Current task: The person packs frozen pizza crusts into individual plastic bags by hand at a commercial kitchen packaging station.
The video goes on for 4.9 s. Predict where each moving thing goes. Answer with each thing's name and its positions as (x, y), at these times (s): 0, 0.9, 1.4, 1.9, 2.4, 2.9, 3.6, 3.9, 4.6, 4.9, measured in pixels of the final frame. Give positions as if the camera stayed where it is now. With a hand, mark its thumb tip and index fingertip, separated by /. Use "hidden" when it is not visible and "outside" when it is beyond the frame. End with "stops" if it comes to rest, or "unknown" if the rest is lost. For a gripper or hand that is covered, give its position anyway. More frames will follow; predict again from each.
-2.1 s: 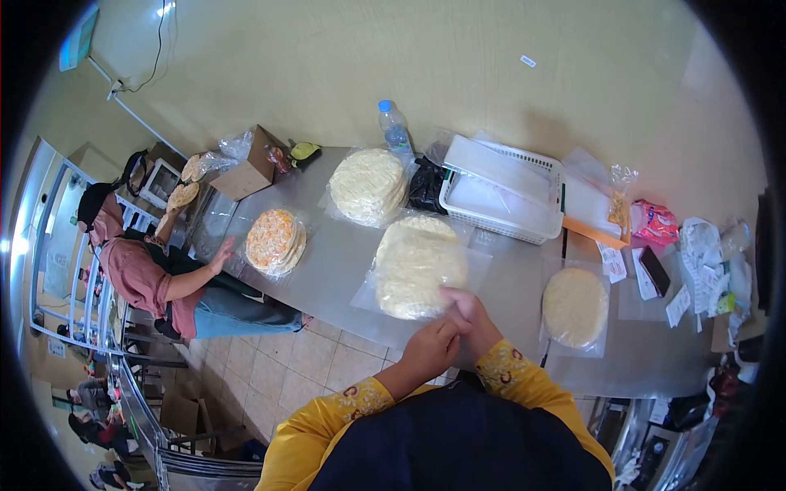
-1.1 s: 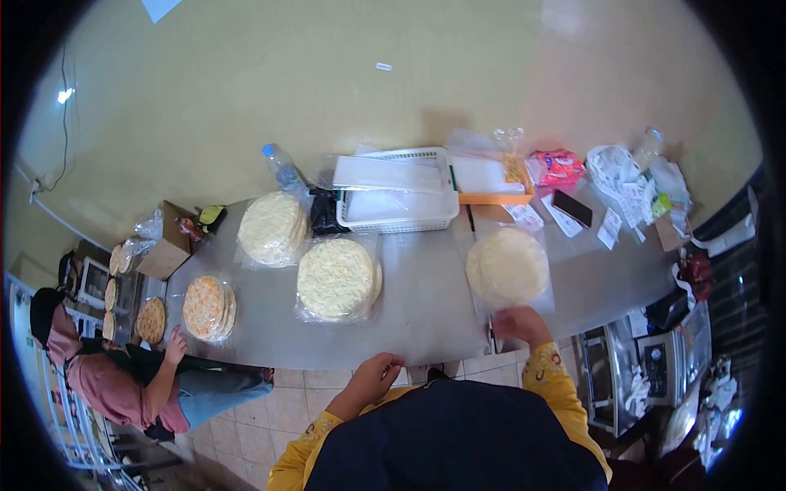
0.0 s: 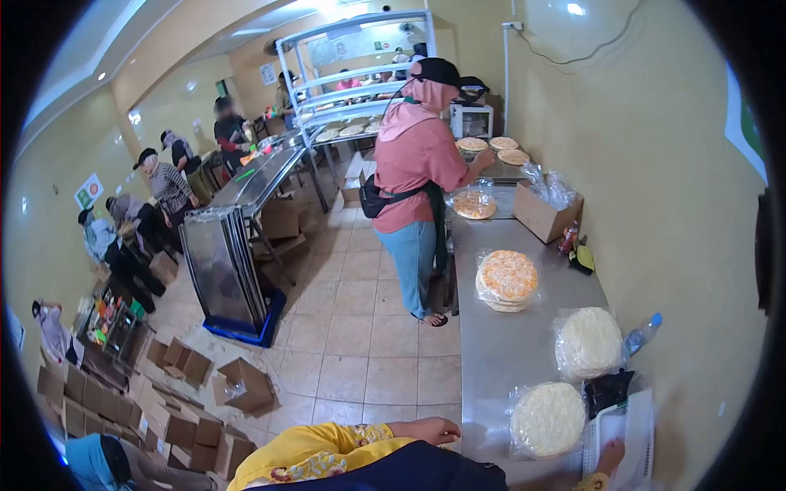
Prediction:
white cheese pizza crust: (548, 417) (548, 417) (548, 417) (548, 417) (548, 417) (548, 417) (551, 416) (557, 412) outside outside
clear plastic bag: hidden (416, 394) (394, 391) (418, 437) (405, 454) (427, 446) (472, 423) (484, 399) (593, 437) (562, 457)
left hand: (456, 440)/(457, 437) (395, 383)/(411, 378) (384, 347)/(388, 352) (390, 389)/(394, 389) (401, 409)/(409, 411) (415, 410)/(435, 421) (420, 396)/(447, 392) (422, 381)/(453, 363) (549, 416)/(586, 410) (533, 444)/(562, 444)
right hand: (608, 443)/(614, 442) (473, 405)/(451, 404) (444, 435)/(440, 423) (439, 413)/(444, 422) (396, 435)/(418, 441) (438, 440)/(447, 440) (560, 438)/(560, 445) (565, 426)/(572, 424) outside outside

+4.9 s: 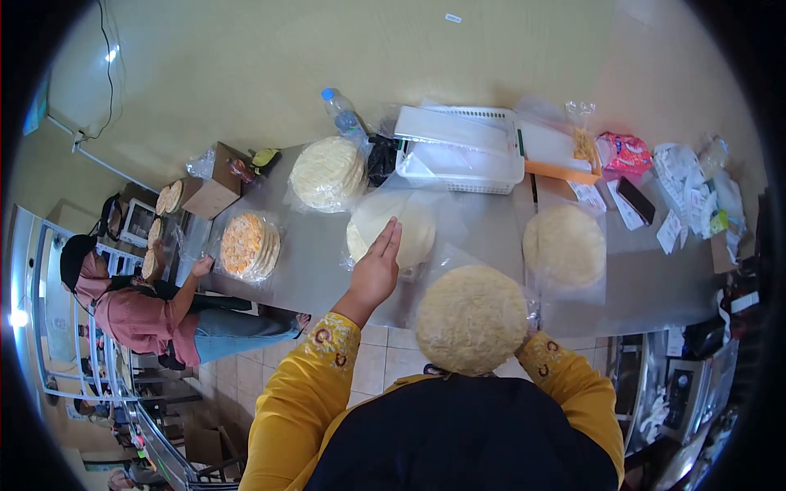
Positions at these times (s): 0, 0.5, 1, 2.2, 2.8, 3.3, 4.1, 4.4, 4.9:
white cheese pizza crust: (470, 319) (447, 306) (433, 272) (417, 248) (582, 236) (589, 221) (599, 220) (598, 226) (598, 226)
clear plastic bag: (408, 230) (401, 249) (397, 245) (418, 247) (582, 239) (589, 223) (599, 219) (598, 229) (598, 229)
clear plastic bag: hidden hidden hidden hidden hidden (453, 163) (456, 168) (448, 193) (479, 304)
left hand: (389, 262)/(396, 227) (383, 301)/(403, 277) (385, 295)/(380, 299) (464, 311)/(463, 305) (471, 242)/(472, 236) (430, 168)/(412, 156) (409, 151)/(408, 152) (413, 222)/(410, 228) (377, 322)/(369, 309)
right hand: (495, 285)/(466, 284) (474, 281)/(443, 277) (458, 253)/(426, 243) (437, 256)/(421, 255) (577, 269)/(571, 270) (630, 256)/(639, 259) (583, 241)/(593, 235) (517, 218)/(496, 229) (449, 274)/(457, 277)

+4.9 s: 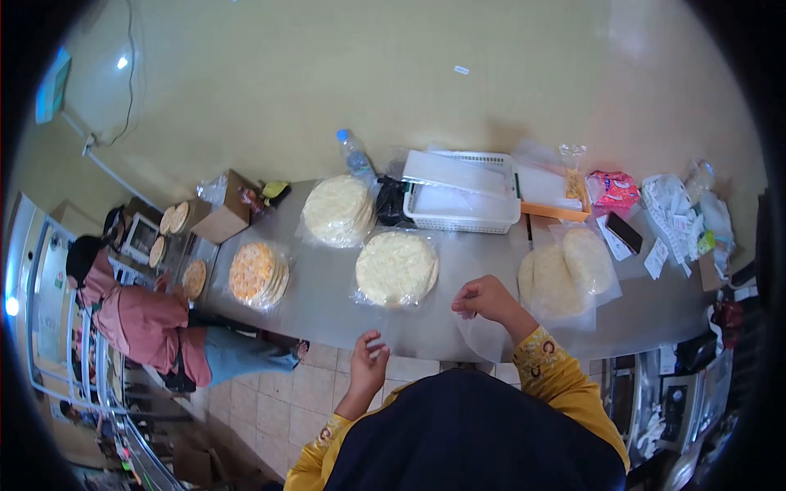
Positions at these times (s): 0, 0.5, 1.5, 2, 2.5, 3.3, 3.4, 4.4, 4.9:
white cheese pizza crust: (395, 266) (395, 266) (395, 266) (395, 266) (395, 269) (450, 261) (466, 275) (443, 330) (433, 295)
clear plastic bag: (480, 331) (434, 390) (405, 395) (381, 396) (370, 381) (287, 282) (320, 266) (406, 268) (400, 258)
left hand: (387, 348)/(379, 337) (397, 392)/(399, 382) (366, 416)/(379, 407) (359, 409)/(366, 390) (353, 419)/(344, 392) (273, 362)/(240, 324) (297, 336)/(268, 297) (383, 312)/(402, 287) (380, 299)/(376, 300)
right hand: (454, 305)/(460, 308) (416, 411)/(436, 387) (412, 374)/(420, 371) (391, 402)/(401, 398) (420, 269)/(431, 264) (484, 235)/(456, 233) (492, 249)/(462, 246) (473, 300)/(442, 300) (457, 270)/(429, 268)

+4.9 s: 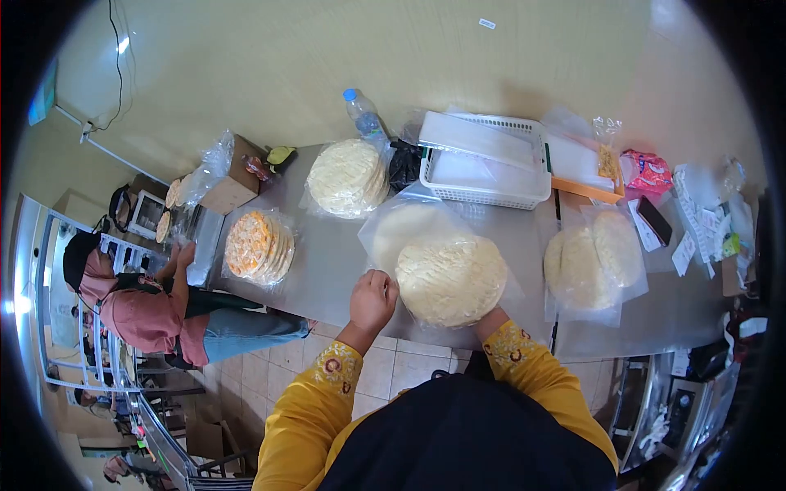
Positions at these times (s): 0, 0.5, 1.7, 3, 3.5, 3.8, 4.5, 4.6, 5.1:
white cheese pizza crust: (451, 279) (433, 246) (439, 277) (610, 252) stops
clear plastic bag: (415, 236) (398, 245) (437, 278) (611, 254) stops
clear plastic bag: hidden hidden hidden (476, 174) (466, 176) (463, 181) (387, 335) (385, 342) (389, 401)
left hand: (391, 283)/(387, 284) (424, 290)/(418, 292) (466, 347)/(464, 343) (421, 313)/(424, 310) (423, 305)/(425, 301) (410, 308)/(398, 286) (335, 333)/(339, 335) (331, 344)/(335, 345) (369, 399)/(350, 380)
right hand: (480, 253)/(448, 248) (452, 223)/(422, 219) (463, 286)/(451, 272) (457, 183)/(460, 165) (467, 175)/(471, 172) (454, 188)/(461, 191) (450, 338)/(440, 329) (439, 342)/(434, 338) (366, 389)/(390, 382)

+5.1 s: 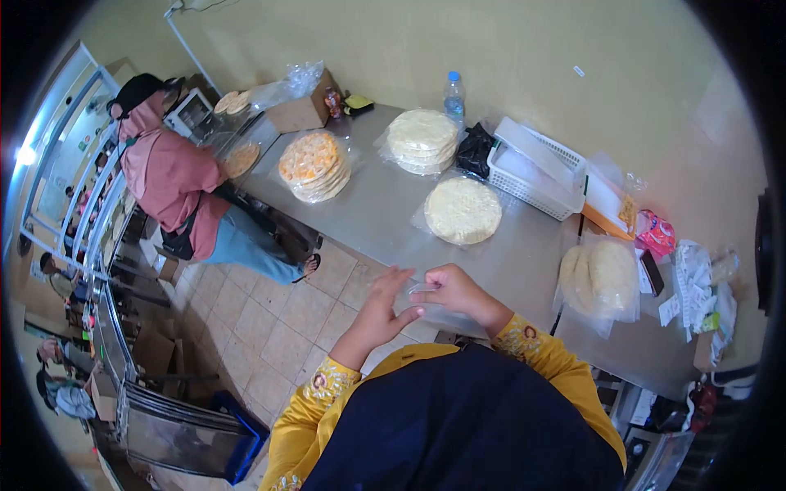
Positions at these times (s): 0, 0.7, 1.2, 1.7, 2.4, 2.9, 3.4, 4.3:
white cheese pizza crust: (462, 211) (462, 211) (462, 211) (462, 211) (458, 203) (519, 223) (512, 297) (494, 243)
clear plastic bag: (436, 309) (405, 312) (404, 322) (419, 312) (382, 288) (405, 182) (478, 206) (475, 208)
left hand: (416, 304)/(408, 278) (387, 305)/(378, 293) (374, 310)/(379, 306) (373, 331)/(392, 304) (354, 314)/(343, 273) (370, 213)/(369, 166) (471, 219)/(479, 189) (451, 228)/(447, 226)
right hand: (413, 296)/(437, 296) (431, 298)/(435, 296) (421, 307)/(420, 304) (456, 308)/(455, 297) (474, 200)/(473, 192) (566, 219)/(538, 204) (561, 273)/(533, 263) (539, 248)/(520, 229)

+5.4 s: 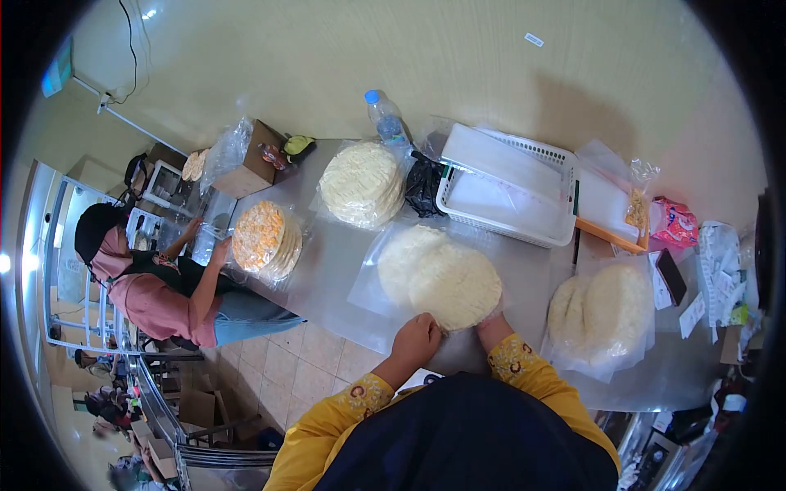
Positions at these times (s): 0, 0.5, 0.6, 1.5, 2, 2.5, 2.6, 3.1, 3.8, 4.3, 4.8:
white cheese pizza crust: (454, 286) (445, 272) (449, 275) (459, 314) (664, 373) (665, 375) (665, 375) hidden hidden hidden hidden
clear plastic bag: (403, 273) (420, 271) (423, 273) (456, 315) (662, 374) (664, 377) (664, 377) hidden hidden hidden hidden
clear plastic bag: hidden hidden hidden hidden hidden hidden hidden hidden (495, 210) (360, 396) (320, 401)
left hand: (436, 327)/(431, 327) (444, 321)/(439, 319) (443, 322)/(438, 321) (469, 391)/(471, 386) (475, 405)/(475, 401) (432, 372)/(435, 366) (426, 365)/(429, 359) (387, 366)/(388, 360) (378, 382)/(379, 376) (348, 396)/(338, 377) (275, 407)/(282, 399)
right hand: (493, 274)/(475, 262) (490, 250)/(460, 241) (491, 249)/(460, 243) (496, 322)/(471, 305) (666, 415)/(672, 385) (674, 328)/(689, 330) (642, 267)/(651, 258) (483, 199)/(486, 181) (503, 198)/(504, 201) (368, 391)/(374, 390) (383, 408)/(383, 405)

